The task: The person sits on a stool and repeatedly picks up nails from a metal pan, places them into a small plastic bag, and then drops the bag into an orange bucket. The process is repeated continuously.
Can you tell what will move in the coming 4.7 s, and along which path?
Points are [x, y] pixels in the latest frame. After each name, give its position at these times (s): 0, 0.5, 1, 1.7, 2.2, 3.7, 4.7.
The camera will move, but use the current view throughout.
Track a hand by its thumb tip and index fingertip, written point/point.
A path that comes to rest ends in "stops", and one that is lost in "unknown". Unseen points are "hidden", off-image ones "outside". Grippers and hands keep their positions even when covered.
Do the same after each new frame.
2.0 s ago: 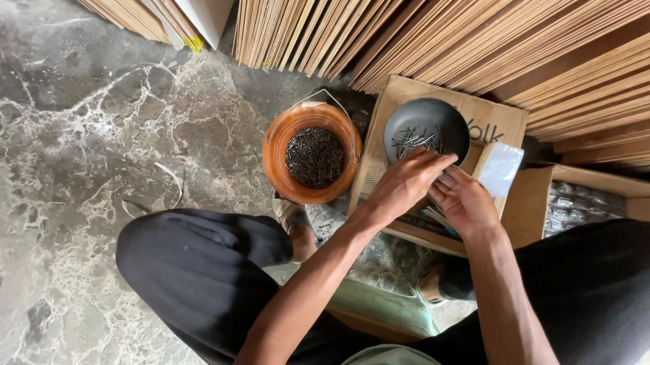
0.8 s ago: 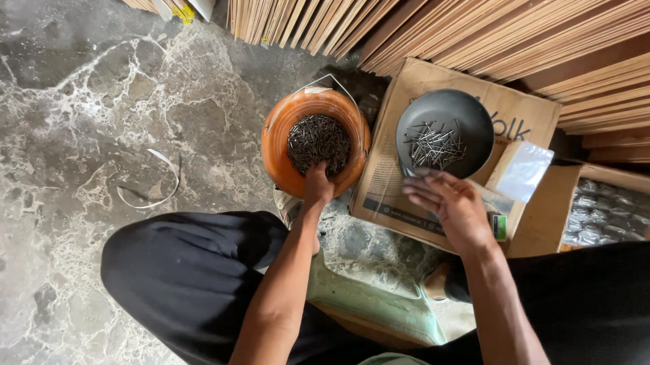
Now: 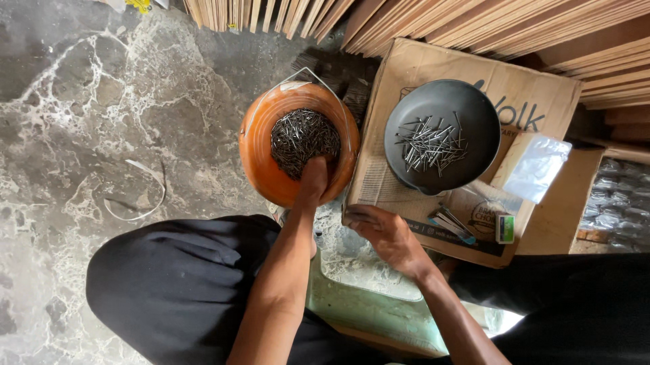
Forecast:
small clear plastic bag: [484, 201] [484, 201] [484, 201] [484, 201] [484, 201] [484, 201] [460, 214]
small bunch of steel nails: hidden hidden [336, 161] [394, 206] [333, 168] [454, 213] hidden
left hand: [330, 168]/[333, 157] [325, 164]/[321, 159] [339, 155]/[334, 153] [404, 218]/[406, 193] [343, 174]/[345, 160] [461, 217]/[475, 201] [487, 243]/[498, 236]
right hand: [349, 226]/[344, 208] [351, 229]/[343, 216] [361, 241]/[355, 213] [486, 216]/[453, 192] [466, 211]/[447, 190] [575, 227]/[575, 211] [465, 225]/[472, 216]

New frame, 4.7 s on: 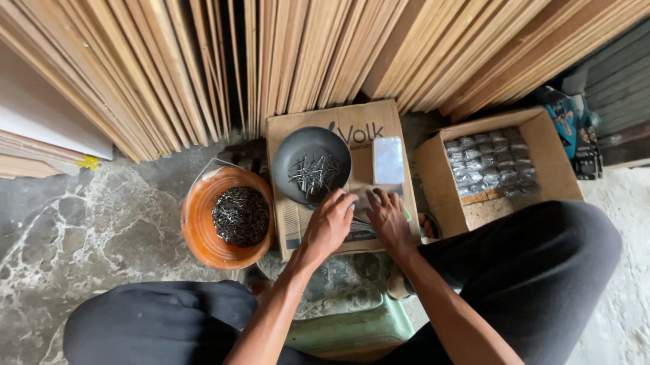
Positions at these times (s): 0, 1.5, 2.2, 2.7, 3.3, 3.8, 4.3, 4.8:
small clear plastic bag: [362, 207] [341, 221] [348, 223] [342, 224] [344, 227] [342, 233] [340, 232] [342, 227]
left hand: [352, 207]/[358, 200] [328, 230]/[335, 226] [328, 233]/[341, 219] [331, 230]/[336, 228] [329, 235]/[335, 233] [320, 235]/[334, 228] [341, 235]/[340, 225] [334, 232]/[332, 226]
right hand: [366, 212]/[368, 204] [350, 224]/[348, 223] [345, 232]/[352, 223] [344, 230]/[350, 232] [347, 237]/[357, 230] [345, 230]/[347, 234] [344, 234]/[349, 226] [344, 234]/[349, 220]

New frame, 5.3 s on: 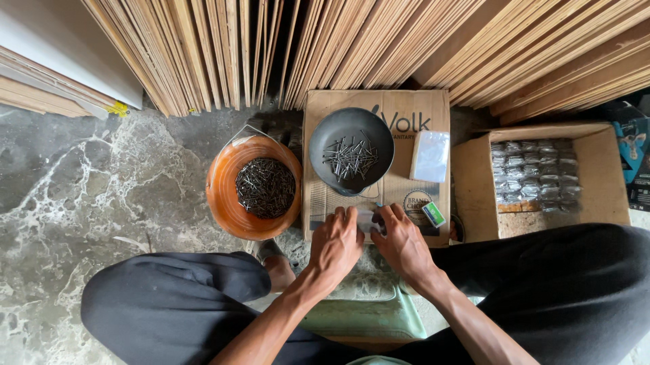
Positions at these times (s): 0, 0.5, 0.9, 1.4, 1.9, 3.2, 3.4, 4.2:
left hand: [355, 229]/[352, 215] [356, 226]/[348, 217] [358, 224]/[355, 225] [366, 225]/[362, 227] [361, 203]/[361, 192] [359, 217]/[359, 222] [365, 221]/[361, 223] [363, 225]/[356, 224]
right hand: [371, 232]/[376, 221] [373, 226]/[384, 229] [373, 222]/[380, 220] [372, 218]/[375, 217] [378, 203]/[371, 205] [364, 227]/[366, 215] [373, 218]/[384, 205] [374, 222]/[380, 218]

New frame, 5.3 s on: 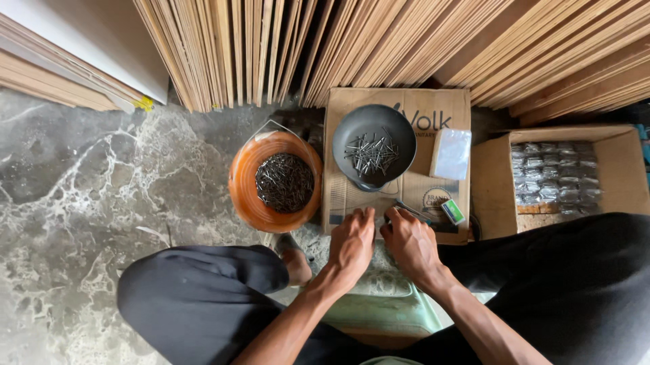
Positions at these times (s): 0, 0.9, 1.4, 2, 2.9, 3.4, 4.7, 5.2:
small clear plastic bag: [379, 219] [383, 212] [375, 205] [383, 202] [376, 202] [369, 204] [364, 209] [368, 214]
left hand: [368, 235]/[369, 214] [374, 223]/[367, 215] [378, 222]/[370, 209] [364, 210]/[372, 214] [356, 206]/[366, 209] [354, 210]/[355, 217] [352, 212]/[352, 216] [353, 218]/[355, 221]
right hand: [383, 228]/[387, 217] [388, 220]/[397, 212] [381, 214]/[389, 214] [387, 204]/[391, 194] [387, 200]/[383, 188] [378, 175]/[384, 169] [375, 213]/[369, 206] [378, 220]/[379, 215]

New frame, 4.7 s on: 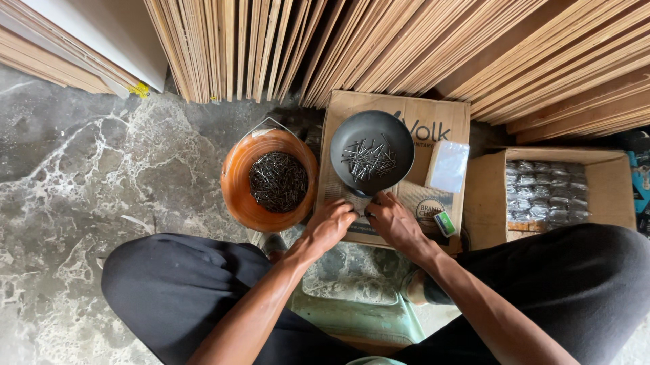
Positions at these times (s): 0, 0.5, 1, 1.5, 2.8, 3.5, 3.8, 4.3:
left hand: [347, 216]/[347, 220] [347, 222]/[349, 226] [358, 224]/[355, 224] [348, 224]/[344, 227] [352, 221]/[347, 230] [349, 222]/[348, 229] [350, 220]/[347, 226] [344, 220]/[347, 226]
right hand: [371, 219]/[365, 212] [372, 227]/[373, 221] [384, 186]/[383, 183] [375, 171]/[377, 164] [372, 224]/[371, 217] [376, 223]/[372, 219] [370, 219]/[368, 215] [372, 169]/[374, 169]

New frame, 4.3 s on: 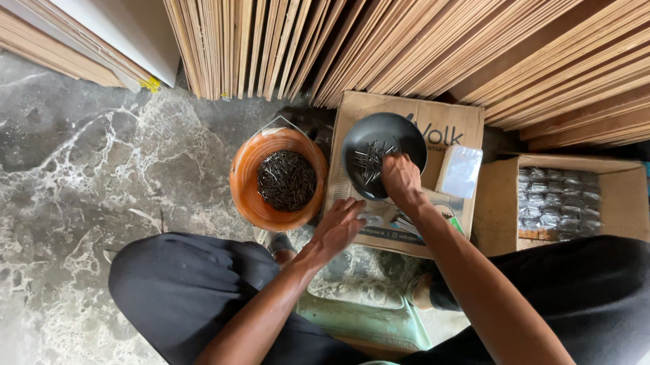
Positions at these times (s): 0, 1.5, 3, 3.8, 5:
right hand: [383, 171]/[386, 171] [381, 226]/[378, 221] [388, 178]/[391, 171] [382, 177]/[389, 170] [388, 222]/[383, 214]

